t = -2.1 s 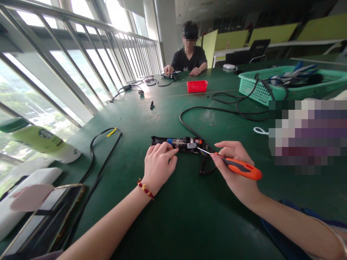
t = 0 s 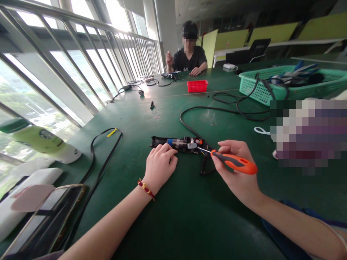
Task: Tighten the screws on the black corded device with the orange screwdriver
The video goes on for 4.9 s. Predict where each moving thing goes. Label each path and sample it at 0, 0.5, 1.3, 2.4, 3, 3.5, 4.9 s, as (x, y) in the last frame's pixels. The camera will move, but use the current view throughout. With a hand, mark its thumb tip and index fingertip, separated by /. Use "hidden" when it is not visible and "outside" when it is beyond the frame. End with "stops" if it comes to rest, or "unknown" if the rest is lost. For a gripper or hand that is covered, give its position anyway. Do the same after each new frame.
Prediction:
orange and black screwdriver: (230, 160) (220, 180) (208, 199) (210, 192) (208, 191) (205, 200) (212, 200)
black corded device: (179, 144) (179, 144) (178, 147) (104, 147) (109, 148) (177, 145) (183, 136)
left hand: (174, 155)/(177, 155) (174, 155)/(177, 155) (178, 150)/(176, 139) (109, 149)/(100, 138) (114, 151)/(110, 139) (173, 149)/(178, 141) (174, 160)/(178, 155)
right hand: (214, 158)/(220, 148) (203, 172)/(204, 174) (195, 190)/(193, 193) (197, 197)/(193, 195) (197, 196)/(191, 193) (197, 212)/(189, 199) (198, 200)/(193, 195)

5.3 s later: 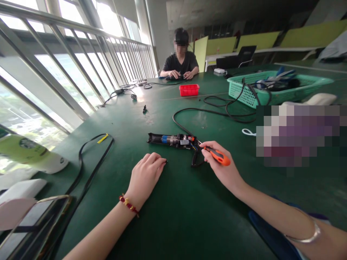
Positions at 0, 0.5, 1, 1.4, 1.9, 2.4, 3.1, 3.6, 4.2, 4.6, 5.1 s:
orange and black screwdriver: (215, 154) (208, 161) (205, 163) stops
left hand: (164, 163)/(166, 162) (166, 164)/(170, 160) (168, 165)/(170, 166) (166, 165)/(169, 165) (161, 162)/(164, 161) (163, 161)/(165, 162) (175, 143)/(177, 144) (175, 145)/(179, 143) (173, 146)/(177, 145) (174, 146)/(175, 148) (173, 145)/(175, 145)
right hand: (204, 151)/(201, 149) (195, 161)/(195, 160) (194, 164)/(194, 160) (194, 164)/(194, 160) stops

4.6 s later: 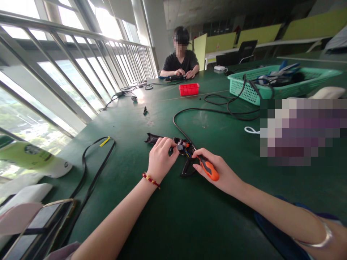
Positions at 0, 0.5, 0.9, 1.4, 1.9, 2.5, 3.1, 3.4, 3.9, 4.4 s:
orange and black screwdriver: (205, 166) (206, 165) (206, 166) (205, 166) (204, 166) (204, 166) (210, 159) (217, 162) stops
left hand: (175, 147)/(176, 150) (174, 146)/(176, 146) (166, 168)/(166, 165) (172, 170)/(172, 168) (169, 169)/(170, 170) (181, 151)/(184, 149) (182, 151)/(185, 150) (183, 151)/(184, 149) (181, 153)/(183, 150) (183, 154)/(183, 152)
right hand: (195, 168)/(194, 161) (196, 168)/(194, 161) (196, 168)/(194, 162) (196, 169)/(194, 161) (196, 169)/(193, 162) (197, 169)/(192, 161) (199, 162)/(196, 152) (205, 163)/(204, 155) (206, 161)/(209, 160) (206, 161)/(208, 161)

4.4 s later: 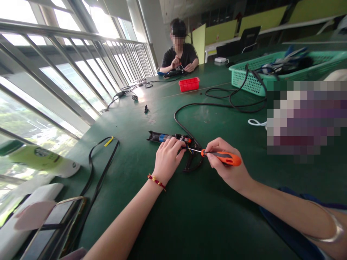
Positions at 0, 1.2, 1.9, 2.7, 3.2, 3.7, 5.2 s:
orange and black screwdriver: (216, 155) (219, 156) (219, 154) (218, 157) (214, 157) (209, 156) (207, 160)
black corded device: (173, 140) (171, 143) (167, 152) (161, 154) (161, 154) (161, 149) (167, 144)
left hand: (185, 150)/(185, 148) (179, 146)/(174, 134) (179, 157)/(171, 155) (170, 156)/(169, 144) (171, 156)/(168, 143) (171, 149)/(168, 135) (175, 157)/(178, 156)
right hand: (208, 155)/(209, 156) (209, 155)/(211, 156) (210, 153)/(211, 154) (209, 157)/(210, 157) (206, 159)/(206, 159) (202, 159)/(202, 156) (201, 164)/(199, 160)

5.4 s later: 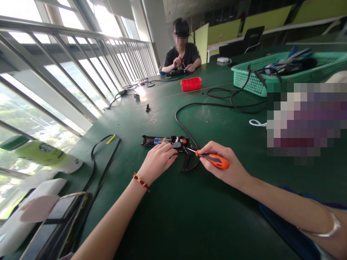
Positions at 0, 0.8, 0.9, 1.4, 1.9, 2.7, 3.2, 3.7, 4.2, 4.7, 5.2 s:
left hand: (177, 156)/(178, 155) (179, 147)/(179, 147) (179, 147)/(180, 147) (177, 149)/(177, 149) (177, 150)/(179, 149) (177, 153)/(181, 151) stops
right hand: (201, 161)/(200, 157) (203, 160)/(200, 155) (204, 161)/(198, 156) (205, 162)/(208, 162) (205, 161)/(207, 161) (206, 159)/(205, 154) (206, 158)/(206, 149) (206, 158)/(208, 146) (206, 160)/(208, 140) (205, 160)/(206, 143) (205, 161)/(205, 149)

